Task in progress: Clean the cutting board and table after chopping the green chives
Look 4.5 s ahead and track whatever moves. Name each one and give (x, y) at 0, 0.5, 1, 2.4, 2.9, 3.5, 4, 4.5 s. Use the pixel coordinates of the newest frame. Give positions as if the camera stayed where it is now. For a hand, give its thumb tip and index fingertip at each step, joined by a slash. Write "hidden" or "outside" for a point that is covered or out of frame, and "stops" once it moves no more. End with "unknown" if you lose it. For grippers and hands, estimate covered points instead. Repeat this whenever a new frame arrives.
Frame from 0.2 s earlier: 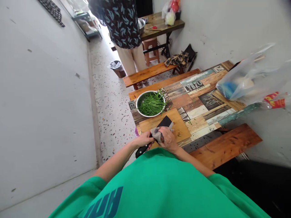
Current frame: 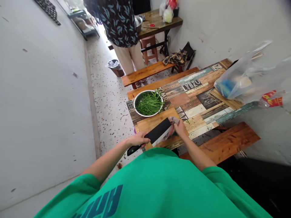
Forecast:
metal bowl of green chives: (148, 103) (148, 103) (148, 103) (176, 93) (182, 88) (206, 73) stops
black cleaver: (156, 134) (155, 135) (159, 109) (200, 91) stops
gray checkered rag: (171, 128) (159, 128) (171, 128) (171, 128) (171, 128) (173, 131) (187, 112) hidden
left hand: (150, 143)/(150, 141) (152, 139)/(152, 138) (160, 125)/(159, 121) (167, 104)/(165, 103) (176, 98)/(172, 97) (172, 142)/(171, 129) (188, 116)/(187, 111) (204, 109)/(207, 109)
right hand: (175, 124)/(175, 120) (161, 132)/(161, 128) unknown

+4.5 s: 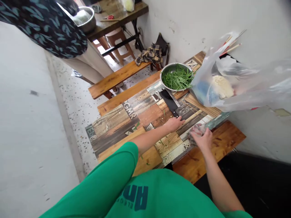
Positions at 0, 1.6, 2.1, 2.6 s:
left hand: (179, 124)/(183, 122) (109, 179)/(108, 175) (108, 174)/(108, 172) unknown

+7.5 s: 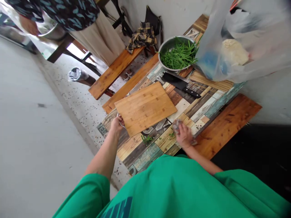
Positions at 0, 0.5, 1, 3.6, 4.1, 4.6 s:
gray checkered rag: (180, 130) (182, 124) (153, 134) (144, 137) (156, 138) (124, 172)
chive scraps: (147, 139) (147, 139) (144, 140) (146, 149) (155, 143) (135, 181)
right hand: (177, 131)/(178, 123) (179, 128)/(184, 119) (157, 140)/(153, 131) (149, 141)/(143, 136) (157, 145)/(155, 136) (129, 173)/(124, 166)

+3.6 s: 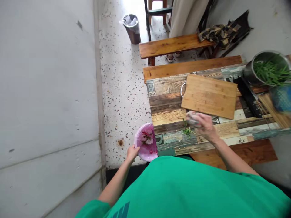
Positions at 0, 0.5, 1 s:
gray checkered rag: (193, 119) (191, 127) (153, 137)
chive scraps: (187, 130) (184, 130) (147, 151)
right hand: (197, 125)/(193, 118) (189, 133)/(192, 125) (157, 140)/(155, 132)

